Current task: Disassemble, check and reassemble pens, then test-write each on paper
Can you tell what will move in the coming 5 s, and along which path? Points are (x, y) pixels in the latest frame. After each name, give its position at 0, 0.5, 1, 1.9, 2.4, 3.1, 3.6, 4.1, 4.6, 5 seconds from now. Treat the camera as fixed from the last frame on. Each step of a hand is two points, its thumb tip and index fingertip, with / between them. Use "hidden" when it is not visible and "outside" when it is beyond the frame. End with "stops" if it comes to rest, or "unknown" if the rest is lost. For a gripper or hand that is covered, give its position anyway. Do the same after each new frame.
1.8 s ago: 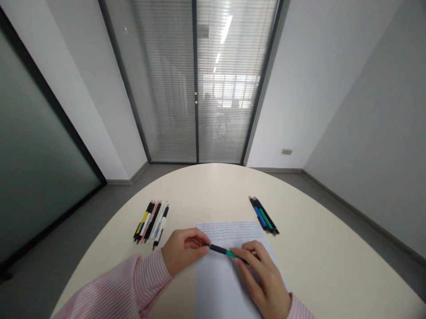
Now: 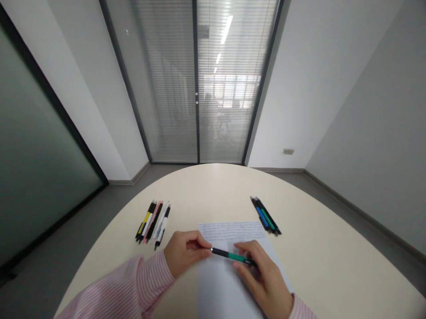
green pen with black grip: (233, 256) (233, 255) (238, 255) (237, 234) (234, 236) (226, 230) (222, 231) (222, 231) (223, 231) (236, 226)
left hand: (211, 254)/(209, 251) (210, 252)/(208, 250) (209, 247)/(205, 247) (214, 314)/(194, 310) (213, 314)/(195, 309) (218, 312)/(199, 302) (218, 310)/(201, 300) (217, 310)/(202, 302) stops
right hand: (239, 261)/(236, 257) (240, 259)/(239, 262) (242, 257)/(247, 267) (252, 206)/(254, 227) (234, 204)/(231, 210) (207, 226)/(208, 228) (206, 230)/(214, 240) (208, 232)/(215, 240) (209, 231)/(215, 240) (211, 221)/(219, 230)

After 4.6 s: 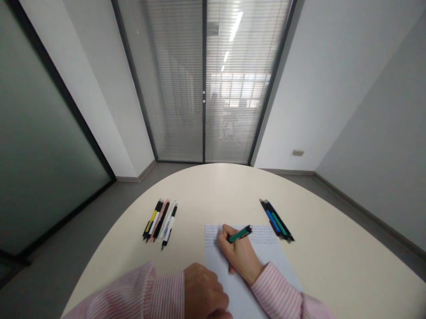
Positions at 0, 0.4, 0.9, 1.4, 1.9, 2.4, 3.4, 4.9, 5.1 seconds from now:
green pen with black grip: (235, 237) (251, 233) (255, 231) (253, 239) (285, 231) (296, 220) (288, 223) stops
white pen with black grip: (169, 227) (169, 227) (169, 227) (169, 227) (169, 227) (169, 227) (169, 227) (178, 223) (193, 228)
left hand: outside/(212, 312) outside/(210, 315) outside/(210, 316) outside/(210, 316) (227, 318)/(211, 317) (226, 318)/(210, 316) (228, 317)/(216, 315) (179, 220)/(182, 208) (193, 222)/(194, 215)
right hand: (219, 235)/(225, 245) (222, 225)/(230, 235) (258, 209)/(241, 211) (267, 208)/(257, 231) (293, 208)/(275, 212) (296, 225)/(296, 222) (226, 285)/(231, 296) (227, 273)/(231, 286) (227, 271)/(229, 283)

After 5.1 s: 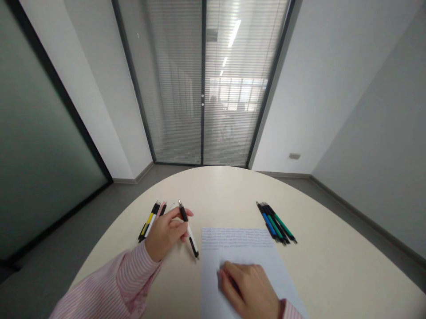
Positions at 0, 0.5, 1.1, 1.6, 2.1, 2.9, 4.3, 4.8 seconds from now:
white pen with black grip: (189, 230) (224, 236) (226, 238) (230, 240) (229, 239) (231, 238) (233, 239) (238, 234)
left hand: (189, 224)/(191, 217) (209, 237)/(203, 231) (205, 240)/(203, 230) (207, 246)/(205, 241) (204, 241)/(206, 238) (205, 240)/(206, 239) (204, 243)/(195, 238) (197, 245)/(202, 243)
right hand: (222, 273)/(224, 285) (241, 240)/(238, 238) (247, 236)/(240, 235) (244, 238)/(238, 233) (244, 239)/(238, 235) (246, 237)/(239, 234) (247, 236)/(240, 234) (251, 235)/(246, 231)

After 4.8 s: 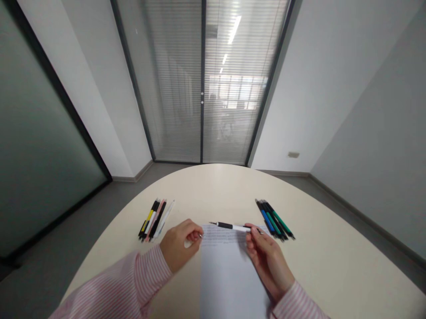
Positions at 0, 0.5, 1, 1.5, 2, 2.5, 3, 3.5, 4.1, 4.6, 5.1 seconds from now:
white pen with black grip: (239, 229) (239, 229) (235, 234) (244, 251) (256, 250) (264, 243) (265, 244) (257, 248) (263, 239) stops
small metal pen tip cone: (200, 236) (204, 247) stops
thin pen ink refill: (213, 223) (213, 225) (215, 231) (217, 240) (220, 249) (230, 235) (231, 237) (219, 247) (205, 226) (223, 267) (218, 260)
left hand: (198, 240)/(203, 237) (201, 249)/(209, 234) (204, 236)/(207, 236) (208, 247)/(213, 251) (207, 248)/(214, 251) (214, 258)/(211, 265) (219, 259)/(216, 255) (214, 248)/(216, 250) (191, 229)/(192, 234) (225, 304)/(228, 302) (223, 298)/(226, 292)
right hand: (252, 229)/(247, 226) (252, 230)/(247, 226) (249, 231)/(244, 228) (240, 246)/(238, 247) (246, 244)/(240, 248) (255, 235)/(250, 235) (254, 235)/(249, 236) (245, 241)/(240, 244) (254, 231)/(250, 229) (253, 229)/(249, 229) (251, 235)/(247, 231)

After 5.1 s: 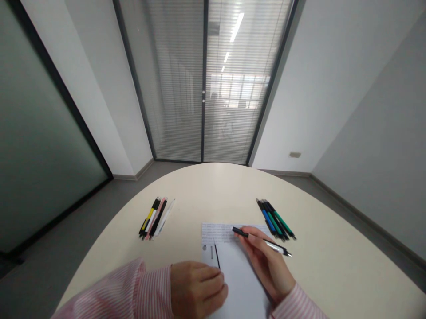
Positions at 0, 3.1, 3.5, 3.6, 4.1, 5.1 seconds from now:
white pen with black grip: (261, 241) (233, 255) (235, 257) (237, 250) (244, 246) (236, 255)
thin pen ink refill: (218, 260) (222, 264) (222, 264) (222, 264) (219, 267) (189, 225)
right hand: (251, 235)/(247, 231) (231, 270)/(229, 263) (234, 268)/(232, 263) (238, 264)/(239, 247) (246, 260)/(243, 246) (241, 262)/(233, 252)

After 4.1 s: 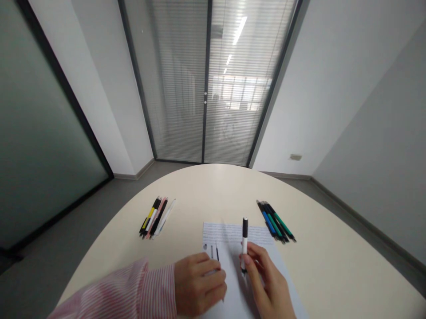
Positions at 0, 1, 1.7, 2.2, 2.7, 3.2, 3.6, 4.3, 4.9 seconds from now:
white pen with black grip: (244, 247) (236, 256) (233, 258) (239, 252) (237, 254) (234, 255) (233, 255) (245, 245) (240, 250)
small metal pen tip cone: (205, 246) (205, 246) (205, 246) (205, 246) (205, 246) (205, 246) (206, 243) (207, 237) (214, 242)
small pen spring: (212, 251) (212, 251) (212, 251) (212, 251) (209, 234) (209, 231) (211, 240) hidden hidden
thin pen ink refill: (219, 268) (191, 225) (210, 244) (222, 228) (217, 232) hidden hidden hidden hidden
left hand: (227, 293)/(229, 295) (183, 222)/(184, 220) (206, 244)/(210, 245) (209, 253)/(215, 244) (206, 234)/(206, 232) (204, 228)/(203, 226) (210, 243)/(210, 240) (209, 237)/(207, 235) (213, 246)/(212, 241)
right hand: (246, 261)/(244, 247) (241, 263)/(233, 254) (240, 265)/(230, 258) (243, 260)/(236, 251) (241, 260)/(235, 253) (241, 261)/(233, 252) (240, 263)/(231, 254) (255, 256)/(246, 245) (254, 262)/(242, 248)

